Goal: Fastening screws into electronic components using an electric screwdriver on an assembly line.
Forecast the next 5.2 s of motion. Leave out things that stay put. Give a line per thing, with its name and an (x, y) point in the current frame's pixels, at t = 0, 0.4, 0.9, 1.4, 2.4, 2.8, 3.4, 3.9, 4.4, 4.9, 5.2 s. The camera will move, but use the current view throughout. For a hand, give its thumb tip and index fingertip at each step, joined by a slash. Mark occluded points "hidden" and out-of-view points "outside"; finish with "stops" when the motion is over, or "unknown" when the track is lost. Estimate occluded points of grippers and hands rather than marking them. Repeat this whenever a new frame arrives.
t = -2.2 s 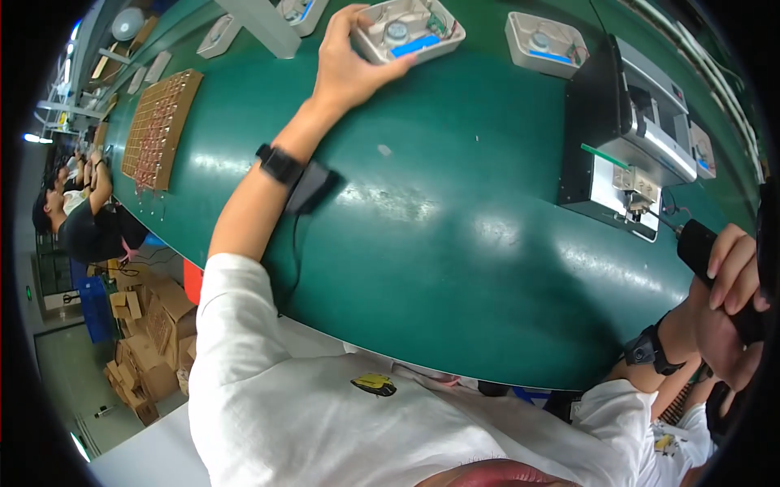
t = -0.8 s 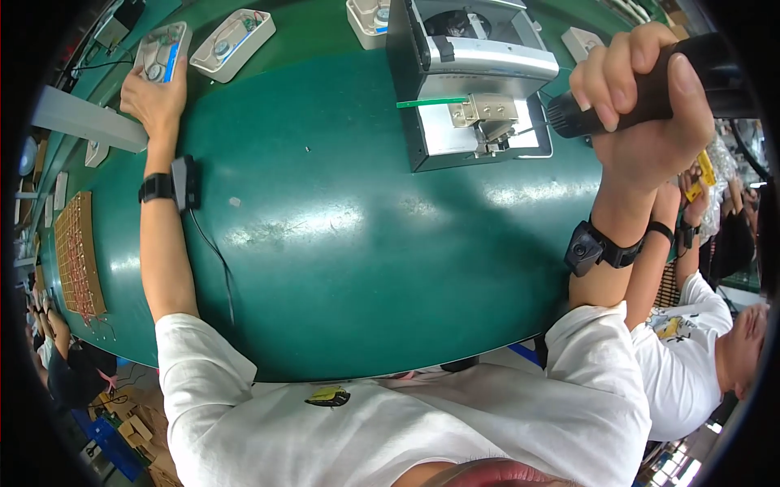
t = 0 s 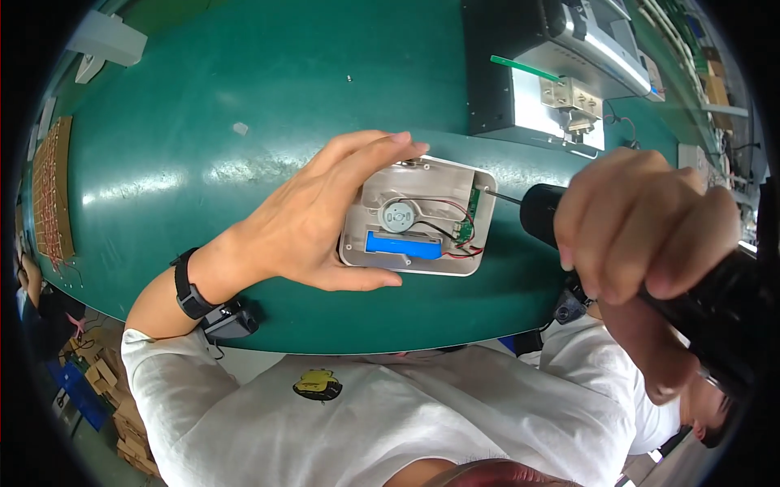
black electric screwdriver: (652, 274) (625, 221) (634, 214) (640, 208) (649, 220) (694, 168) (622, 291) (614, 287) (616, 285) (613, 276) (683, 261)
white housing with blue battery: (418, 217) (411, 213) (412, 215) (412, 216) (413, 216) (414, 197) (410, 191) (410, 189) (413, 190) (414, 189) (406, 193)
left hand: (388, 269)/(416, 139) (390, 268)/(412, 137) (391, 266)/(412, 136) (391, 266)/(413, 138) (378, 258)/(419, 162) (383, 258)/(402, 138) (385, 248)/(399, 125) (388, 244)/(402, 123) (388, 246)/(401, 123) (390, 248)/(401, 123) (383, 243)/(383, 131)
right hand: (640, 399)/(671, 283) (622, 337)/(621, 211) (630, 326)/(615, 196) (656, 340)/(626, 194) (680, 344)/(671, 224) (752, 271)/(738, 181) (585, 431)/(593, 320) (588, 413)/(581, 302) (595, 420)/(587, 308) (591, 400)/(574, 290) (677, 389)/(696, 286)

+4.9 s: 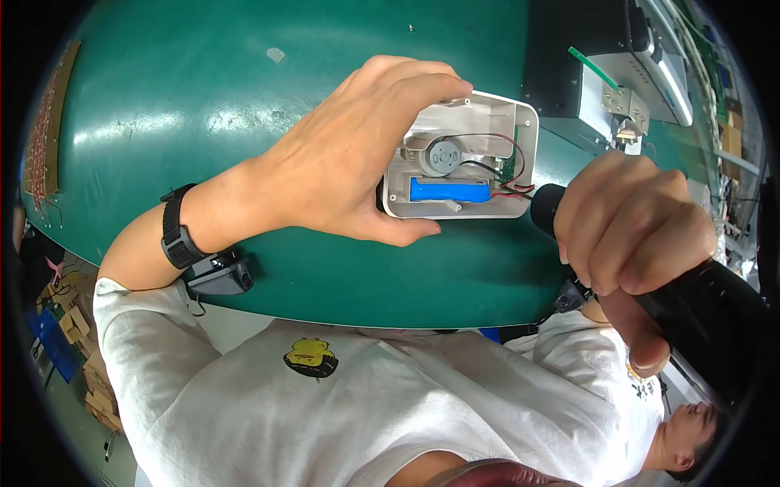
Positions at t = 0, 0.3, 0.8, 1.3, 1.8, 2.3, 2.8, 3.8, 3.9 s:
black electric screwdriver: (658, 280) (710, 279) (738, 225) (720, 203) (728, 204) (738, 204) (705, 254) (713, 226) (720, 234)
white housing with blue battery: (458, 157) (450, 159) outside outside outside outside hidden hidden hidden
white housing with blue battery: hidden hidden hidden hidden hidden (437, 30) (450, 185) (453, 180) (457, 176)
right hand: (617, 395)/(630, 286) (688, 391)/(717, 303) (748, 303)/(749, 227) (747, 282)/(742, 210) (752, 280)/(744, 199) unknown

